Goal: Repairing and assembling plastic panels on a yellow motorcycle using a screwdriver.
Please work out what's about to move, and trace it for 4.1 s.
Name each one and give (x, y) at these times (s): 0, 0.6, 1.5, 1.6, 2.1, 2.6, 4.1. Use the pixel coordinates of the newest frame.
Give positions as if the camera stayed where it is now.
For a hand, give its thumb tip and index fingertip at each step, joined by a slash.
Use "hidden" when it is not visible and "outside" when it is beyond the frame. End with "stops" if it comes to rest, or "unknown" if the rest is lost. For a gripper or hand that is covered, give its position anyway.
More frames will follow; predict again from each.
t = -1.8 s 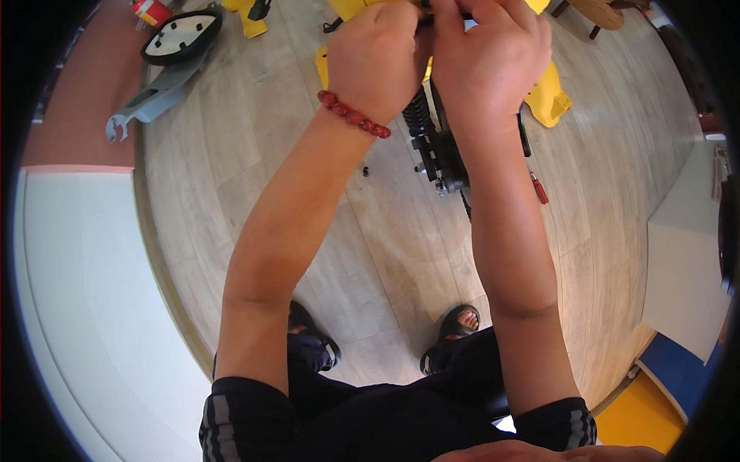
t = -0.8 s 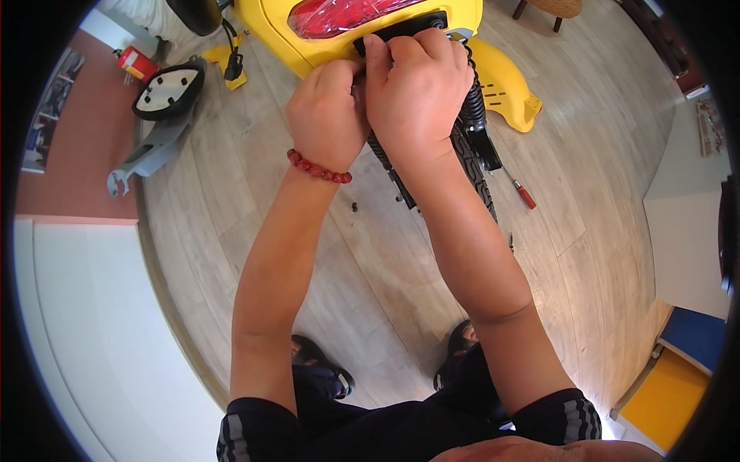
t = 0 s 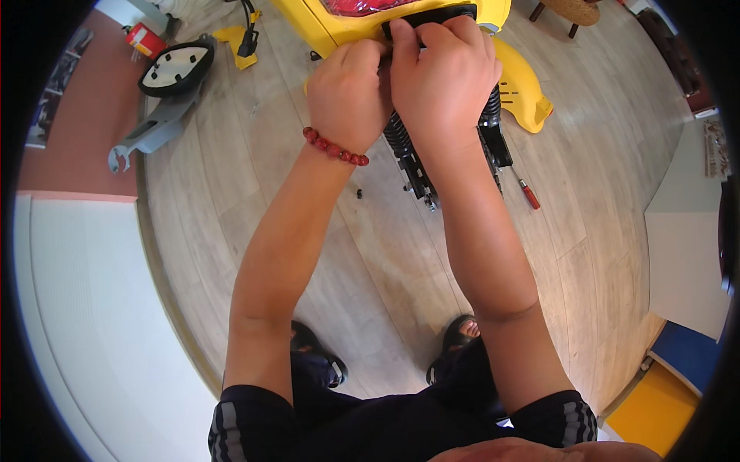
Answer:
black screwdriver handle: (523, 240) (523, 240) (523, 240) (523, 240) (524, 257) (525, 249) (522, 247)
left hand: (390, 61)/(384, 57) (395, 57)/(385, 56) (386, 41)/(369, 34) (382, 43)/(363, 36) (386, 42)/(371, 37) (252, 293)/(307, 214) outside
right hand: (394, 35)/(418, 40) (442, 27)/(455, 28) (536, 227)/(546, 221) (519, 249)/(532, 243) (504, 266)/(513, 266) stops

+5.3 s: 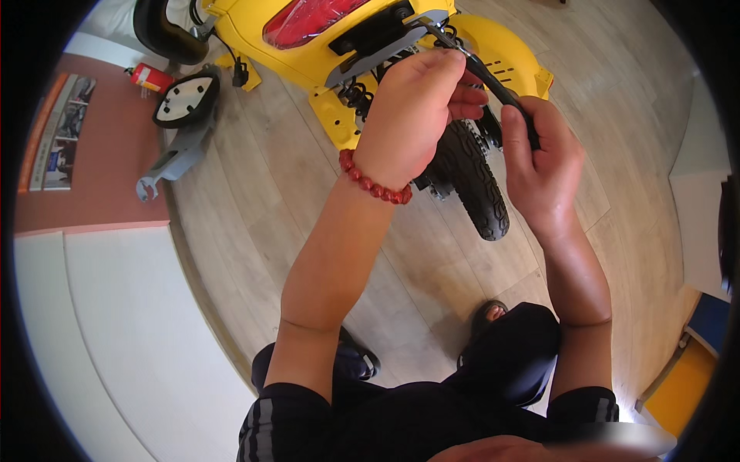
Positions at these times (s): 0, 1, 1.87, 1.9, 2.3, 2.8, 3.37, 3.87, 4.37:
black screwdriver handle: (499, 89) (466, 76) (470, 87) (473, 88) (477, 84) (479, 91) (476, 115) (380, 193) (381, 258)
metal screwdriver bit: (439, 36) (420, 27) (420, 29) (423, 30) (419, 28) (420, 35) (420, 44) (352, 165) (397, 254)
left hand: (450, 56)/(476, 61) (437, 42)/(460, 50) (451, 38)/(459, 57) (452, 36)/(460, 57) (444, 49)/(462, 50) (451, 42)/(468, 60) (438, 70)/(462, 79) (396, 207)/(415, 209) (389, 262)/(386, 276)
right hand: (507, 113)/(515, 110) (478, 93)/(485, 95) (471, 112)/(478, 73) (474, 107)/(481, 72) (504, 79)/(474, 89) (476, 100)/(455, 112) (470, 135)/(482, 125) (555, 221)/(543, 218) (505, 286)/(508, 297)

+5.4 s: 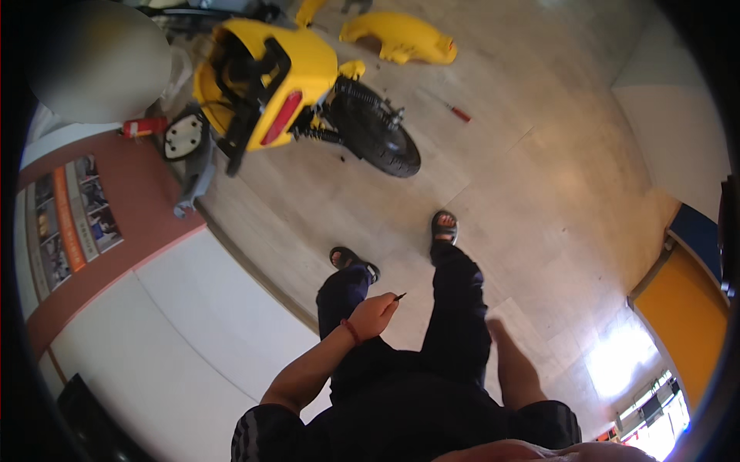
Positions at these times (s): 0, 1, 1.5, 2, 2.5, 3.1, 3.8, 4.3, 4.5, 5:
black screwdriver handle: (390, 301) (548, 52) outside hidden hidden hidden hidden (321, 16) outside outside
metal screwdriver bit: (401, 296) (586, 20) hidden hidden hidden hidden hidden outside outside outside
left hand: (396, 301)/(391, 304) (569, 58)/(549, 71) outside/(607, 0) unknown
right hand: (486, 319)/(483, 322) (579, 200)/(573, 192) (636, 128)/(628, 136) unknown

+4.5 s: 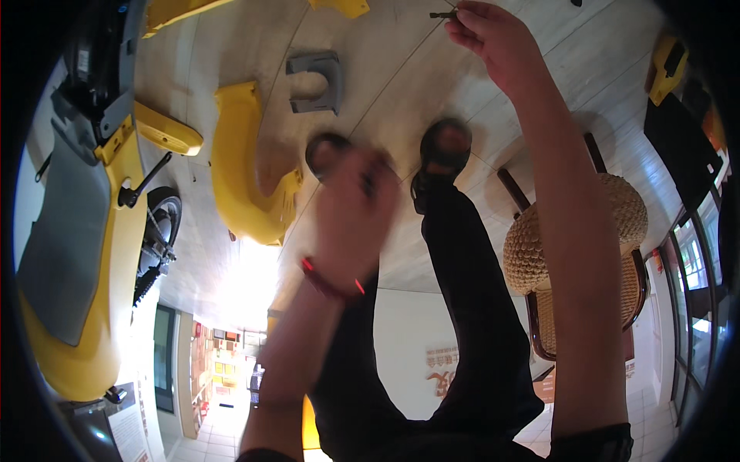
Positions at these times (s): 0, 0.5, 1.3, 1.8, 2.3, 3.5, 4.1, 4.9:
black screwdriver handle: (370, 181) (461, 261) (444, 247) (435, 259) (442, 255) (433, 248) (433, 326) (451, 291)
metal screwdriver bit: (442, 15) outside outside outside (413, 26) (377, 51) stops
left hand: (381, 168)/(382, 165) (474, 257)/(472, 247) (457, 242)/(454, 233) (451, 252)/(450, 243) (460, 251)/(453, 244) (450, 246)/(446, 240) (443, 327)/(447, 313) (449, 289)/(449, 280)
right hand: (464, 7)/(459, 7) outside outside outside (433, 24)/(430, 31) (435, 94)/(428, 94) (450, 322)/(437, 304) (350, 56)/(361, 60)

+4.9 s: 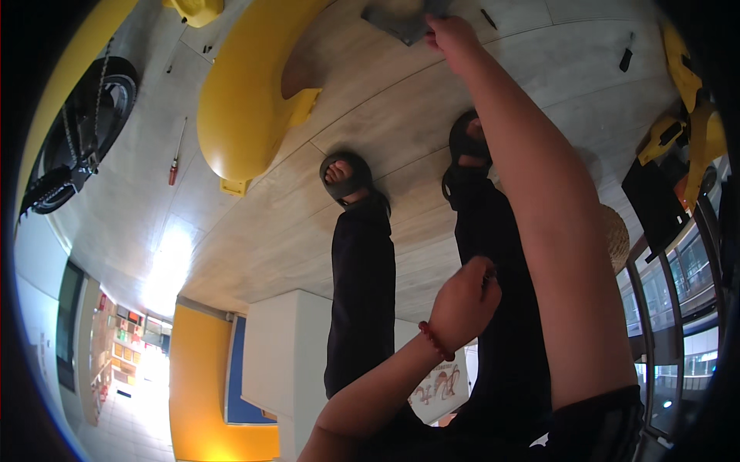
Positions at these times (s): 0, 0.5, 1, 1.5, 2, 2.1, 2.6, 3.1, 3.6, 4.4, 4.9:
black screwdriver handle: (487, 281) (482, 279) (451, 262) (435, 444) outside hidden outside hidden outside outside (158, 451)
metal screwdriver bit: hidden hidden hidden (421, 448) hidden hidden outside hidden outside outside (161, 445)
gray U-shaped plastic cover: (402, 18) (450, 23) (418, 15) (418, 15) (418, 15) (418, 15) (418, 15) (418, 15) (418, 15) (418, 15) hidden
left hand: (487, 278)/(484, 268) (483, 283)/(479, 272) (452, 266)/(454, 265) (417, 442)/(419, 443) unknown
right hand: (423, 18)/(424, 28) (440, 34)/(429, 42) (439, 156)/(442, 165) (427, 447)/(428, 428) outside outside outside unknown

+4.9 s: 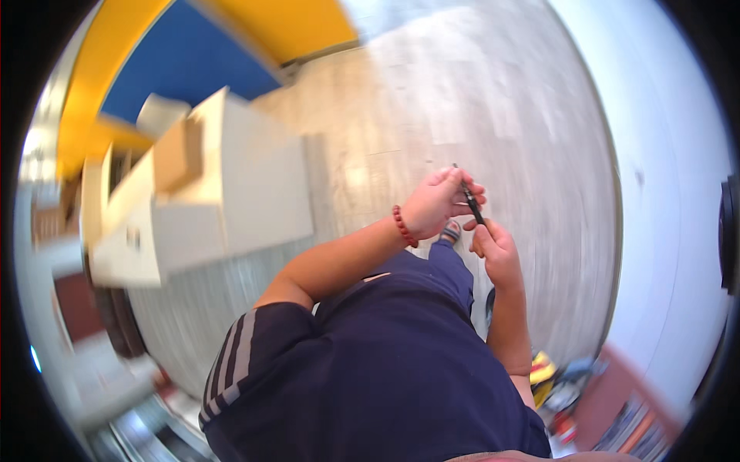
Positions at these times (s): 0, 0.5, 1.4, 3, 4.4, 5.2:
black screwdriver handle: (475, 210) (336, 186) (312, 199) (340, 226) (263, 298) (258, 297)
metal screwdriver bit: (459, 173) (298, 181) (275, 207) (315, 251) (226, 305) (220, 302)
white remote control: (129, 238) (129, 238) (129, 238) (129, 238) (75, 190) (91, 197)
left hand: (454, 171)/(466, 181) (303, 184)/(319, 174) (278, 206)/(288, 193) (328, 226)/(341, 219) (245, 293)/(260, 287) (241, 291)/(257, 286)
right hand: (477, 225)/(465, 230) (354, 194)/(365, 206) (325, 201)/(341, 209) (350, 209)/(341, 211) (68, 239)/(34, 201) (83, 244)/(48, 208)

